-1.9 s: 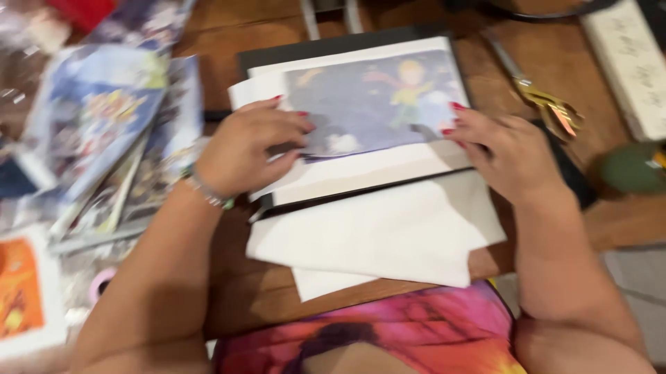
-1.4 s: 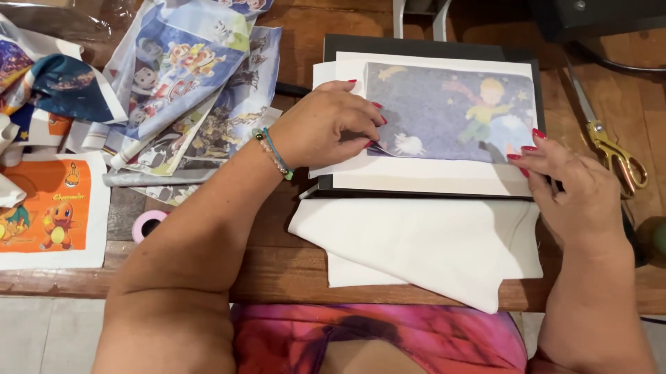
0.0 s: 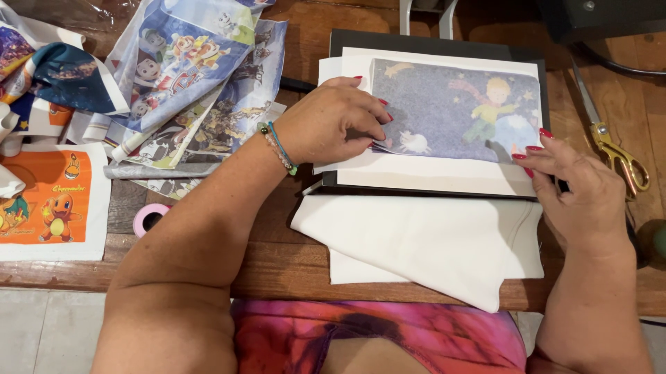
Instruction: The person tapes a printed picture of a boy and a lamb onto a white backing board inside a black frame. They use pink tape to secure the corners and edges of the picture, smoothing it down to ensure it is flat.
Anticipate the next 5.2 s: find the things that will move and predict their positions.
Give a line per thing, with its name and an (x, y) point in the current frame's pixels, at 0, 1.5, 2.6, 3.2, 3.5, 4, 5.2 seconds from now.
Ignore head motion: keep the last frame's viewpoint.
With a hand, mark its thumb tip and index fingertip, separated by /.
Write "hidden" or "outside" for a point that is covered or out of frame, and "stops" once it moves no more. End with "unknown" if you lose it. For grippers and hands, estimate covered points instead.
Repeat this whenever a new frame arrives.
left hand: (372, 141)/(383, 142) (374, 140)/(386, 136) (376, 139)/(385, 136) (378, 128)/(380, 127) stops
right hand: (543, 166)/(544, 136) (541, 163)/(545, 135) (539, 166)/(562, 127) (546, 162)/(562, 127) (543, 163)/(559, 128) (541, 159)/(563, 121) (540, 163)/(563, 128)

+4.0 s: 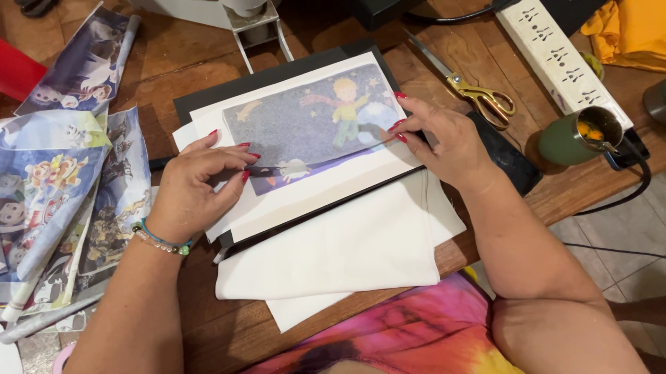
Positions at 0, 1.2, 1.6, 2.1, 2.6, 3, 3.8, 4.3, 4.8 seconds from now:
right hand: (403, 135)/(396, 99) (404, 138)/(399, 104) (411, 144)/(393, 113) (409, 139)/(391, 110) stops

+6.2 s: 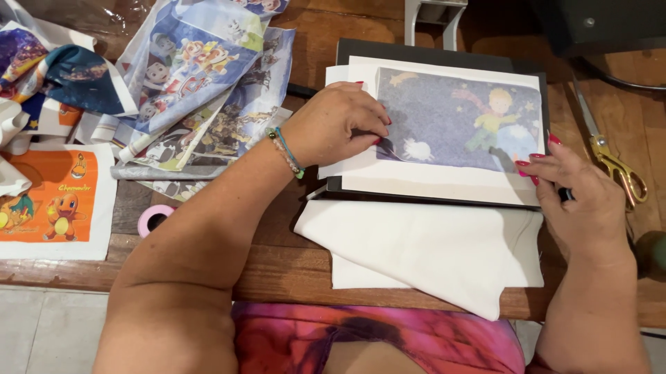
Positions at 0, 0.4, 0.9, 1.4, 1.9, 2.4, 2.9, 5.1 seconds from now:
printed picture sheet of a boy and a lamb: (459, 121) (463, 121) (461, 120) (462, 119) (461, 121) (467, 121) (468, 114) (483, 147)
left hand: (379, 138)/(385, 138) (378, 142)/(392, 132) (377, 142)/(390, 137) (378, 140)/(392, 135) (378, 141)/(392, 136) (385, 132)/(404, 128) (497, 183)/(510, 151) (508, 168)/(517, 171)

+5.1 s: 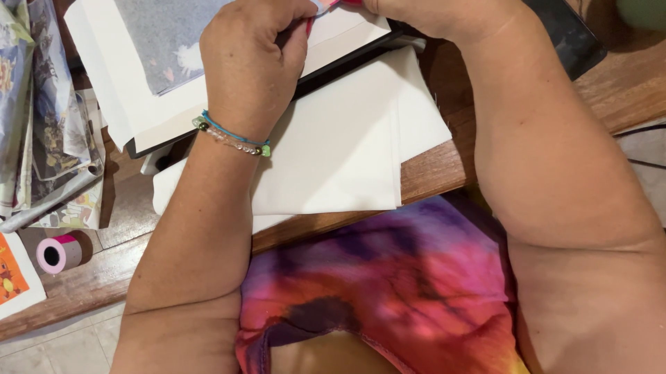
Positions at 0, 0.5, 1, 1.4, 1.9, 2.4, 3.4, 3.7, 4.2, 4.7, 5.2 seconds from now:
printed picture sheet of a boy and a lamb: (234, 16) (231, 16) (219, 4) outside outside outside outside stops
left hand: (301, 22)/(311, 19) (298, 23)/(313, 23) (300, 35)/(317, 22) (299, 32)/(305, 9) (158, 81)/(184, 66) (137, 95)/(153, 60) (157, 68)/(161, 58) (155, 65)/(161, 55) (160, 69)/(163, 56) (157, 80)/(169, 69) (154, 81)/(172, 71)

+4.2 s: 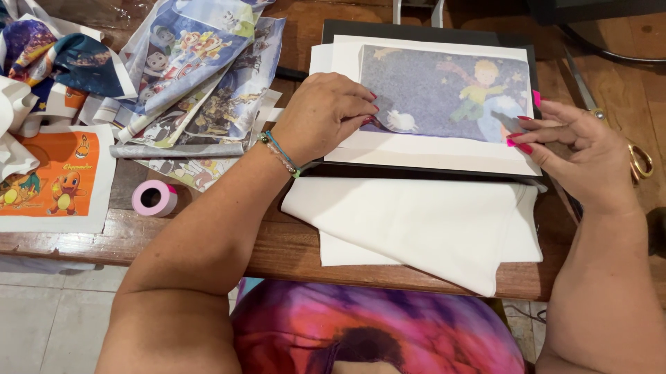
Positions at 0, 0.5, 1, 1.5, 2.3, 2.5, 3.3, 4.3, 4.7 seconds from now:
left hand: (369, 117)/(376, 110) (358, 121)/(374, 119) stops

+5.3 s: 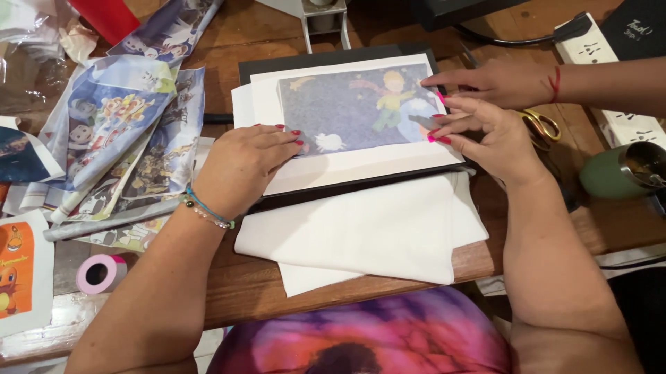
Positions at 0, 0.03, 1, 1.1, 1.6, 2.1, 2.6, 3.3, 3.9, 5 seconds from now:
printed picture sheet of a boy and a lamb: (357, 110) (357, 110) (359, 110) (359, 110) (358, 110) (363, 112) (359, 115) (364, 113) (371, 112) (380, 109)
left hand: (290, 153)/(300, 150) (291, 153)/(300, 150) (291, 154)/(301, 150) (291, 154)/(300, 150) (286, 153)/(299, 149) (365, 125)/(371, 104) (400, 116)/(406, 90) (409, 83)/(404, 68) (415, 80)/(414, 66) (402, 76)/(411, 73)
right hand: (445, 142)/(445, 104) (445, 142)/(446, 104) (442, 142)/(443, 104) (442, 142)/(442, 104) (442, 143)/(443, 103) (441, 144)/(441, 105) (443, 143)/(442, 107) (447, 140)/(443, 107) (448, 144)/(441, 115) (456, 151)/(446, 126)

